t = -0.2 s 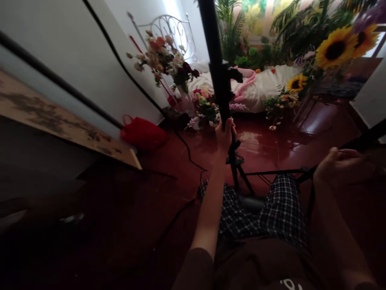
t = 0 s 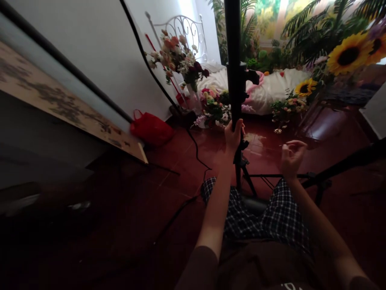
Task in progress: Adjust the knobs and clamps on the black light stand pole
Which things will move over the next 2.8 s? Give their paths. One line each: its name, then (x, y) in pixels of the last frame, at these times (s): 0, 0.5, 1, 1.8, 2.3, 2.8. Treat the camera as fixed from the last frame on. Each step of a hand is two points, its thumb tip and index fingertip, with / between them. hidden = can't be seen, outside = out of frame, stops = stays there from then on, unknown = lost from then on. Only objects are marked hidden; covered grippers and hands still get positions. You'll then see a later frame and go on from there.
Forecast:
left hand: (241, 118)/(242, 128) (241, 120)/(242, 129) (240, 122)/(242, 132) (234, 125)/(242, 133) stops
right hand: (286, 145)/(291, 143) (246, 142)/(244, 139) (246, 140)/(241, 155) (245, 140)/(252, 154) (242, 140)/(250, 152) (242, 142)/(253, 138)

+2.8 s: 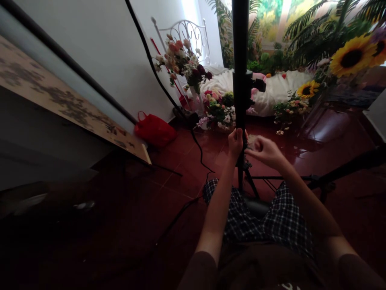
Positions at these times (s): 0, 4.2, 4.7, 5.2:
left hand: (239, 128)/(245, 137) (236, 149)/(240, 144) (282, 173)/(282, 166) outside
right hand: (245, 143)/(256, 139) (267, 154)/(275, 159) (382, 172)/outside outside

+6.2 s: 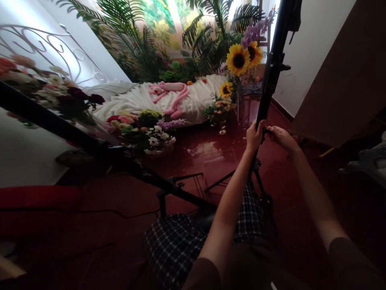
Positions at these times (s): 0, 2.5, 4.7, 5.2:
left hand: (263, 120)/(265, 127) (252, 118)/(262, 125) (251, 118)/(263, 125) (206, 154)/(211, 158)
right hand: (267, 126)/(269, 133) (254, 115)/(257, 108) (275, 119)/(271, 132) (277, 118)/(273, 132)

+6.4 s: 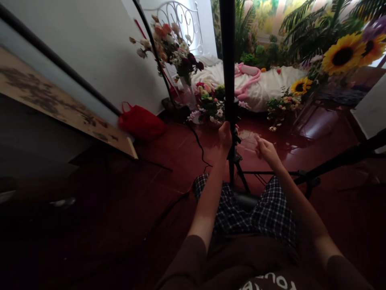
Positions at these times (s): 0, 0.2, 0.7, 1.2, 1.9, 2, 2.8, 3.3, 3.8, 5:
black light stand pole: (230, 105) (231, 106) (228, 108) (229, 111) (232, 106) (232, 104) (227, 101) (232, 101) (233, 97) (225, 99)
right hand: (255, 136)/(257, 149) (237, 132)/(236, 147) (234, 134)/(242, 147) (235, 138)/(244, 146) (234, 143)/(245, 144) (234, 143)/(246, 144) (238, 133)/(234, 145) (236, 141)/(245, 143) (240, 141)/(242, 144) (231, 138)/(234, 146)

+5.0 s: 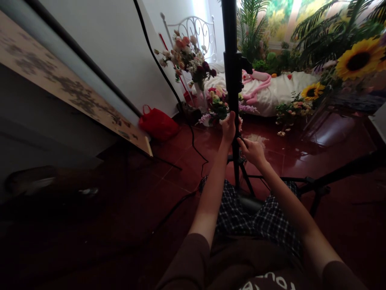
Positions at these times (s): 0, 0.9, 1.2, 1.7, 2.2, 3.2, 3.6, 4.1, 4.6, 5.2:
black light stand pole: (233, 103) (240, 103) (235, 105) (233, 104) (236, 116) stops
black light stand pole: (359, 165) (359, 165) (359, 165) (359, 165) (359, 165) outside outside outside outside outside
left hand: (231, 108)/(240, 124) (237, 113)/(245, 127) (233, 115)/(242, 129) (232, 112)/(240, 123) (266, 153)/(266, 150) outside/(376, 154) outside/(375, 156) (384, 151)/(372, 154) (383, 151)/(372, 154) (375, 152)/(371, 150)
right hand: (238, 140)/(240, 148) (243, 137)/(245, 158) (241, 143)/(243, 162) (303, 167)/(302, 181) unknown

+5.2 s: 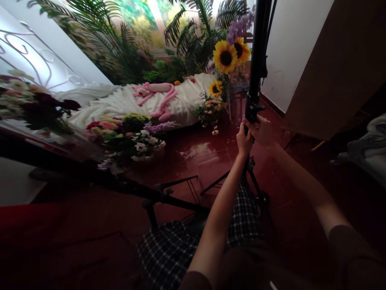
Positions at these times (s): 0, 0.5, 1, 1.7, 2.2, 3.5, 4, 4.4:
left hand: (251, 125)/(250, 124) (252, 123)/(251, 124) (253, 124)/(253, 126) (253, 124)/(252, 124) (253, 123)/(253, 126) (252, 125)/(252, 127) (208, 146)/(210, 149) outside
right hand: (244, 121)/(247, 122) (246, 72)/(245, 81) unknown

